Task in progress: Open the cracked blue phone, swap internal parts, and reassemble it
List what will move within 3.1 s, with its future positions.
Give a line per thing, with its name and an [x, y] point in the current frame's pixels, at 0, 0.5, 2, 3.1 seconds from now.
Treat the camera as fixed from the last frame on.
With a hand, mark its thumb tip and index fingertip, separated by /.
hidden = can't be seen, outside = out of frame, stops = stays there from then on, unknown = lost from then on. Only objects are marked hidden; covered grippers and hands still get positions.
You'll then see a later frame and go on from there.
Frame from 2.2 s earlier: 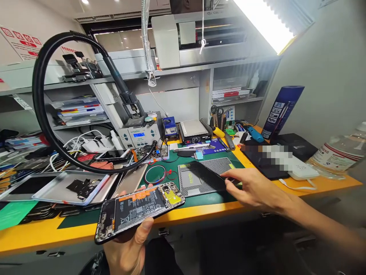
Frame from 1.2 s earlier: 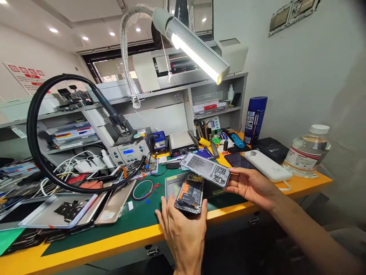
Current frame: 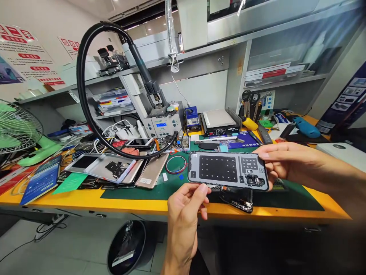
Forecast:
phone back cover: [228, 170] [223, 175] [217, 179] [188, 169]
left hand: [206, 183]/[208, 189] [200, 184]/[203, 194] [187, 182]/[205, 201] [189, 181]/[179, 160]
right hand: [260, 157]/[258, 167] [255, 162]/[250, 170] [248, 169]/[246, 181] [245, 147]/[232, 157]

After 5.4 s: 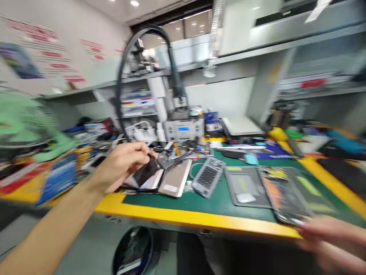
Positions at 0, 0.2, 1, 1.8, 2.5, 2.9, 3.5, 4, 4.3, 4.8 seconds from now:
motherboard cover plate with black film flap: [160, 164] [187, 168] [287, 181] [279, 178] [278, 176] stops

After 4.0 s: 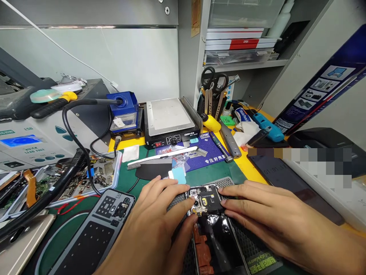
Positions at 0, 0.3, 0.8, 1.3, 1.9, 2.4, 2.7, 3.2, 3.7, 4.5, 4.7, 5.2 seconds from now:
opened phone body with exposed battery: [216, 237] [216, 238] [219, 251] [218, 252] [224, 265] hidden hidden hidden hidden hidden hidden hidden
motherboard cover plate with black film flap: [208, 205] [207, 205] [207, 209] [208, 211] [216, 214] hidden hidden hidden hidden hidden hidden hidden
left hand: [189, 214]/[198, 205] [188, 212]/[199, 206] [180, 201]/[188, 199] [189, 210]/[196, 209] [212, 226]/[194, 198] unknown
right hand: [239, 214]/[220, 208] [239, 216]/[217, 207] [226, 210]/[221, 209] [217, 199]/[218, 184] [223, 208]/[217, 183] unknown

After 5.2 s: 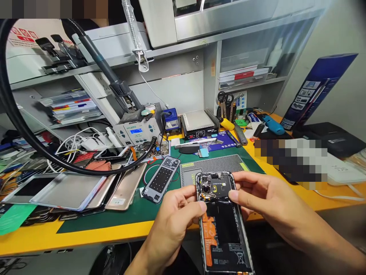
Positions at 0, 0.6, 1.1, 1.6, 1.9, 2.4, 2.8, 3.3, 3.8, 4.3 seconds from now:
opened phone body with exposed battery: [222, 225] [223, 225] [222, 224] [225, 225] [225, 224] [225, 223] [227, 223] [233, 221] [232, 220] [233, 223]

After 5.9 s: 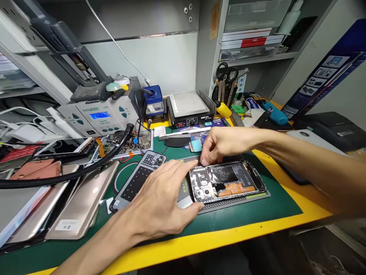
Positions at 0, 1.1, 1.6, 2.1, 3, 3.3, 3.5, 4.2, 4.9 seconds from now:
opened phone body with exposed battery: [226, 183] [231, 186] [230, 186] [236, 184] [229, 181] stops
motherboard cover plate with black film flap: [205, 183] [216, 186] [216, 187] [216, 185] [210, 184] [210, 183] [208, 184] [211, 183] [211, 185]
small translucent plastic strip: [185, 202] hidden [218, 126] hidden hidden hidden hidden hidden hidden
right hand: [204, 165]/[204, 165] [241, 200]/[214, 168] [243, 203]/[217, 164] [241, 202]/[225, 181] [241, 217]/[227, 215] [239, 219]/[215, 207] [233, 218]/[215, 213] [219, 161]/[214, 164] [206, 169]/[208, 175]

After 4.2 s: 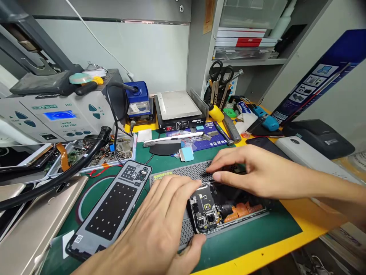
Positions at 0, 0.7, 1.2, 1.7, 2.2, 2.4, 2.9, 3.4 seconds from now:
opened phone body with exposed battery: [230, 202] [227, 204] [224, 203] stops
left hand: [190, 225]/[200, 187] [191, 228]/[193, 184] [194, 227]/[193, 183] [193, 224]/[193, 184] [195, 226]/[192, 184] [194, 227]/[192, 184] [194, 229]/[194, 189] [197, 230]/[193, 190]
right hand: [214, 177]/[209, 179] [199, 187]/[201, 193] [236, 221]/[221, 202] [233, 233]/[218, 219] [239, 241]/[217, 227] [242, 245]/[216, 229] [242, 249]/[215, 233] [240, 246]/[213, 233]

